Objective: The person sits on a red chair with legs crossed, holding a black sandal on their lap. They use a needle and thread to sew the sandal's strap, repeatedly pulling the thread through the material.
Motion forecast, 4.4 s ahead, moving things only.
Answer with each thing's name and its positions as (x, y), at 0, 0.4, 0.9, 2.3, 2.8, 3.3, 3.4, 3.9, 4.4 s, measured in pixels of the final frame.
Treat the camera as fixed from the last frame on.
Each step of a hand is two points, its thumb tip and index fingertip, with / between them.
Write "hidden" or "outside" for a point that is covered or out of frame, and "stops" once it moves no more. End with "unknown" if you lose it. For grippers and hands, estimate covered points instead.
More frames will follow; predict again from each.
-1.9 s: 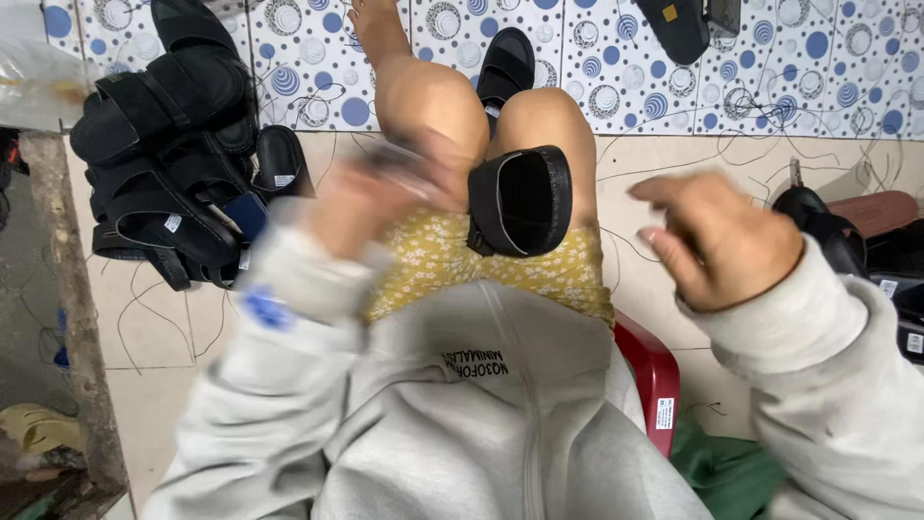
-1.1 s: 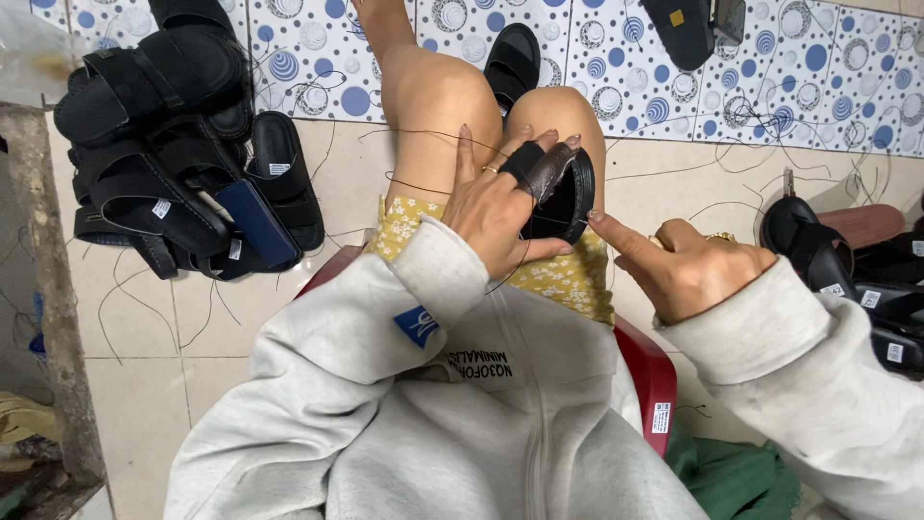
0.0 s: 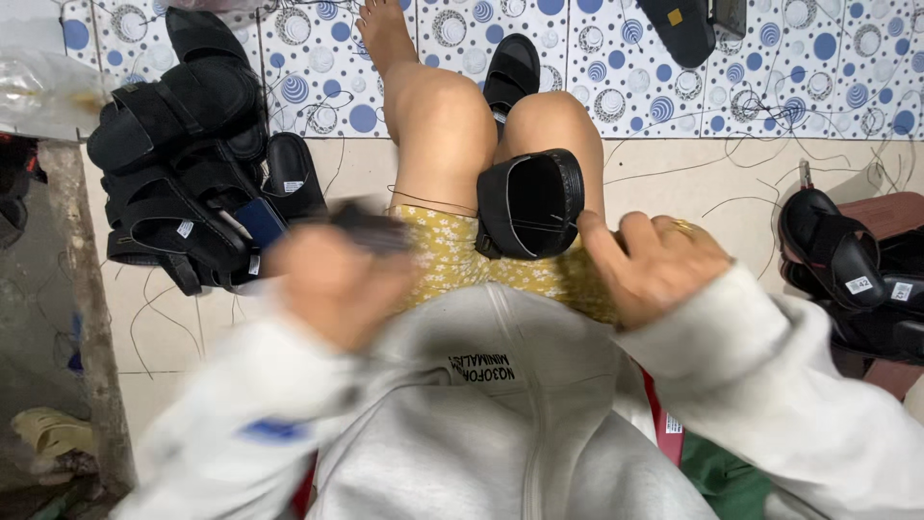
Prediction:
black cross-strap sandal: (530, 204) (531, 184) (537, 194) (532, 198) (538, 185) (538, 185) (538, 185) (535, 247) (552, 236)
wooden-handled sewing awl: (589, 234) (599, 239) hidden hidden hidden hidden hidden (607, 270) (628, 291)
dark sewing thread: (430, 201) (431, 190) (420, 195) (653, 197) (477, 124) (634, 214) (435, 150) (442, 135) (448, 122)
left hand: (413, 259)/(394, 252) (543, 305)/(535, 296) (554, 266)/(531, 243) (497, 231)/(477, 204) (398, 37)/(425, 52) (503, 114)/(524, 139) (499, 235)/(477, 227) (70, 242)/(2, 258) (571, 291)/(569, 191)
right hand: (638, 270)/(596, 215) (584, 246)/(584, 188) (633, 262)/(576, 203) (886, 124)/(827, 146) (622, 220)/(620, 221) (721, 187)/(699, 215) (694, 147)/(669, 154) (562, 275)/(563, 228) (629, 301)/(607, 267)

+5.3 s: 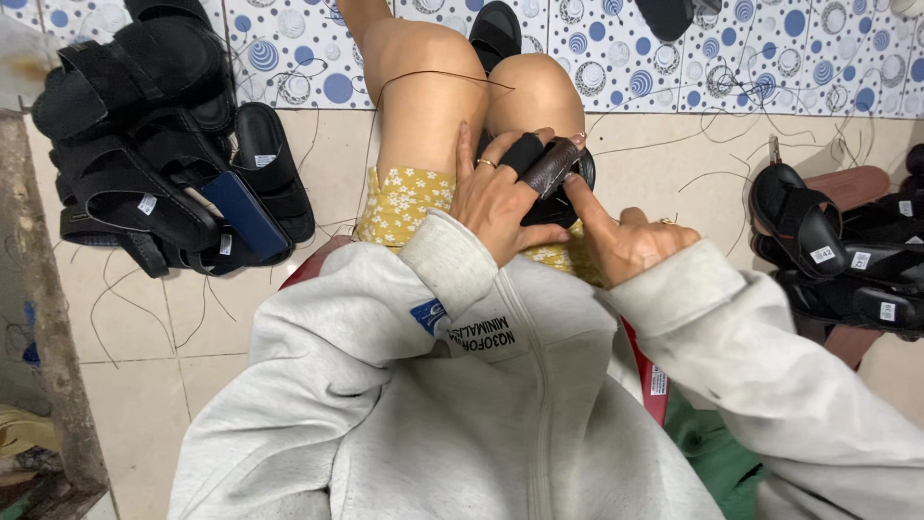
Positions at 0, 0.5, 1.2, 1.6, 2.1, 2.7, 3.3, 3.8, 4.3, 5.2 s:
wooden-handled sewing awl: (601, 237) (591, 233) (592, 230) (602, 237) (615, 247) (632, 258) (638, 259) (643, 261) (694, 184) (634, 218)
dark sewing thread: (433, 72) (438, 72) (450, 50) (446, 51) (620, 227) (441, 119) (631, 199) (433, 118) (420, 149) (401, 192)
left hand: (568, 239)/(568, 151) (308, 195)/(264, 192) (556, 228)/(550, 208) (549, 258)/(551, 194) (561, 216)/(516, 218) (535, 233)/(497, 233) (466, 243)/(429, 236) (348, 13)/(380, 28) (474, 208)/(491, 194) (572, 233)/(571, 140)
right hand: (595, 264)/(572, 184) (589, 248)/(581, 192) (579, 238)/(580, 184) (629, 258)/(600, 196) (710, 323)/(674, 242) (585, 241)/(590, 241) (860, 211)/(834, 145) (676, 202)/(665, 240) (655, 209)/(668, 157) (644, 247)/(596, 183)

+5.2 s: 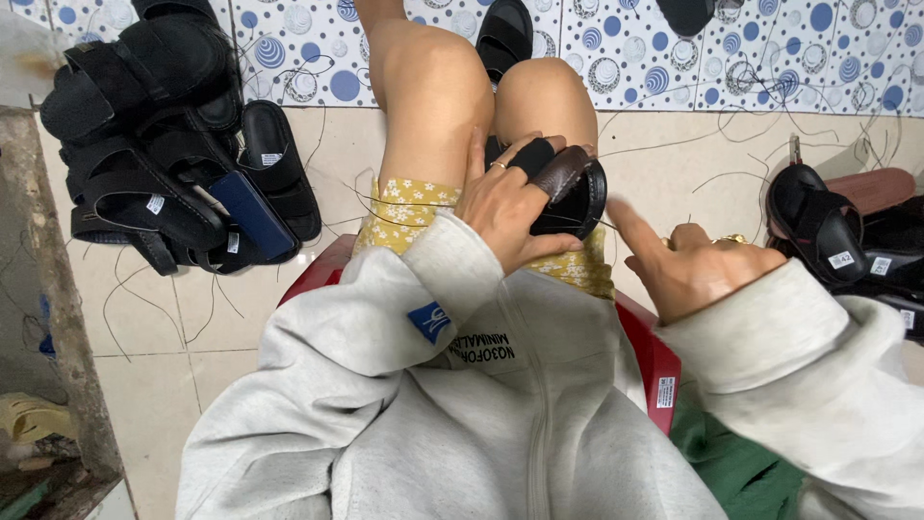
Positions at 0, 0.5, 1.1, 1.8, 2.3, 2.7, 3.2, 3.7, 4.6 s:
wooden-handled sewing awl: (642, 238) (629, 238) (613, 237) (642, 253) (665, 265) (646, 248) (629, 231) (691, 245) (678, 292)
dark sewing thread: (404, 204) (404, 204) (412, 206) (642, 238) (442, 132) (634, 200) (530, 170) (427, 139) (429, 185)
left hand: (578, 249)/(580, 155) (583, 248)/(561, 187) (569, 226)/(551, 197) (572, 225)/(527, 223) (538, 218)/(482, 217) (574, 247)/(600, 204) (503, 146)/(526, 143) (366, 29)/(384, 65) (598, 291)/(568, 263)
right hand: (652, 268)/(604, 201) (604, 244)/(582, 198) (606, 239)/(598, 200) (762, 306)/(719, 251) (614, 254)/(622, 244) (737, 198)/(714, 196) (651, 241)/(628, 198) (711, 184)/(695, 202) (629, 293)/(634, 292)

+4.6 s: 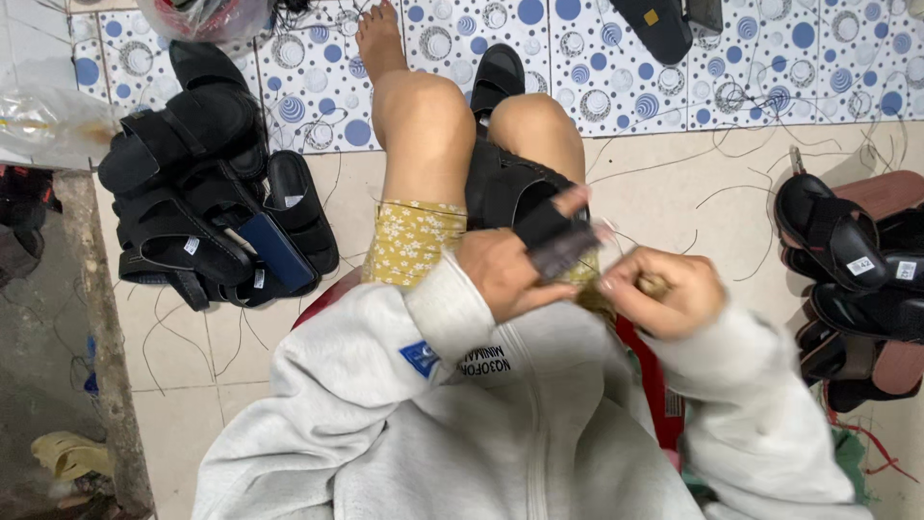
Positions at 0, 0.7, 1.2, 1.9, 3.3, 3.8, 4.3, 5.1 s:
black cross-strap sandal: (517, 191) (517, 191) (542, 196) (527, 192) (535, 184) stops
wooden-handled sewing awl: (647, 285) (627, 262) (653, 261) (605, 255) (685, 333) (635, 317) (664, 288) (709, 241)
dark sewing thread: (419, 204) (543, 242) (413, 207) (413, 207) (557, 220) (432, 179) (632, 233) (613, 158)
left hand: (573, 288)/(545, 265) (443, 209)/(408, 158) (581, 266)/(586, 176) (556, 263)/(554, 223) (525, 197)/(507, 197) (600, 308)/(578, 297) (501, 305)/(500, 292) (343, 116)/(333, 142)
right hand: (602, 288)/(606, 287) (629, 278)/(602, 236) (668, 274)/(609, 222) (593, 269)/(593, 217) (659, 371)/(652, 234) (644, 272)/(627, 253) (822, 179)/(836, 145) (711, 186)/(699, 177)

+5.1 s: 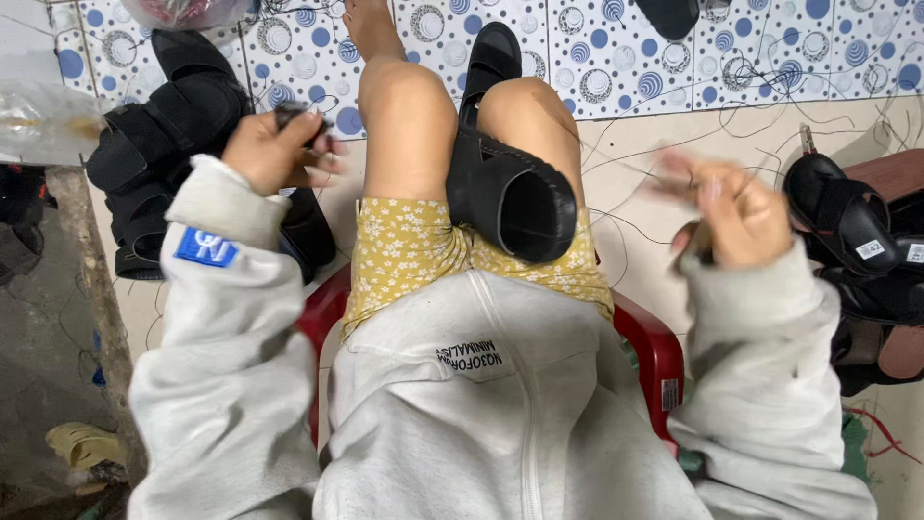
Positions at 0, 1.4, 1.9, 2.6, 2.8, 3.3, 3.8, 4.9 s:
black cross-strap sandal: (513, 195) (513, 195) (513, 195) (483, 161) (485, 160) (491, 159) (494, 163) (506, 160)
wooden-handled sewing awl: (696, 243) hidden (609, 273) (590, 253) (598, 255) (582, 256) (566, 256) hidden
dark sewing thread: (599, 153) (393, 238) (410, 212) (371, 153) (371, 153) (371, 153) (389, 162) (390, 178)
left hand: (316, 115)/(309, 142) (534, 278)/(513, 192) (174, 186)/(161, 175) (535, 256)/(551, 169) (539, 255)/(555, 171) (546, 250)/(543, 189) (512, 289)/(507, 271) (532, 240)/(531, 203)
right hand: (698, 186)/(687, 175) (526, 324)/(515, 318) (601, 279)/(584, 229) (583, 275)/(574, 229) (614, 264)/(570, 228) (570, 252)/(563, 205) (562, 250)/(556, 217) (582, 273)/(565, 226)

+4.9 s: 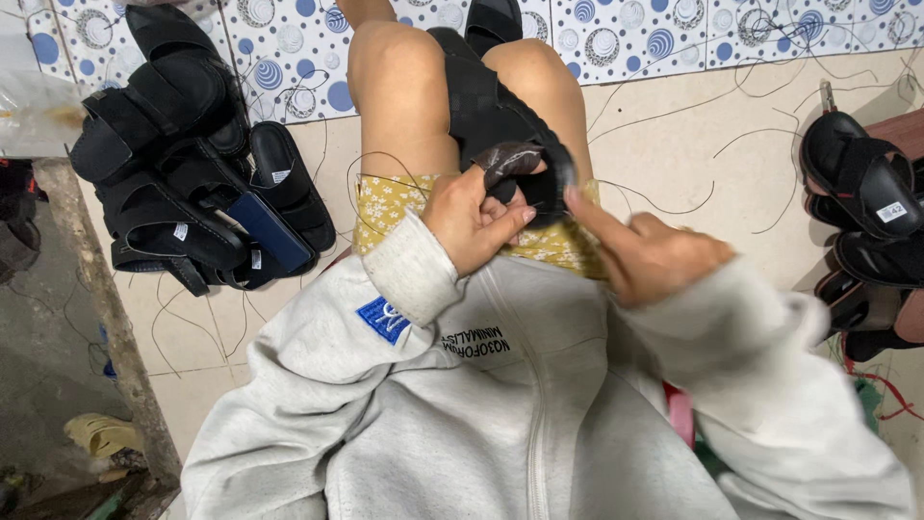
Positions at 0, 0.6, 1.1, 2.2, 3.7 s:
wooden-handled sewing awl: hidden (603, 259) (596, 234) (577, 227) (638, 250)
dark sewing thread: (381, 156) (440, 245) (382, 174) (382, 174) (568, 236)
left hand: (536, 216)/(533, 177) (416, 150)/(397, 88) (546, 234)/(558, 149) (529, 223)/(523, 204) (467, 173)/(442, 156)
right hand: (590, 250)/(571, 201) (599, 255)/(587, 215) (604, 245)/(579, 209) (561, 238)/(579, 212) (599, 260)/(606, 240)

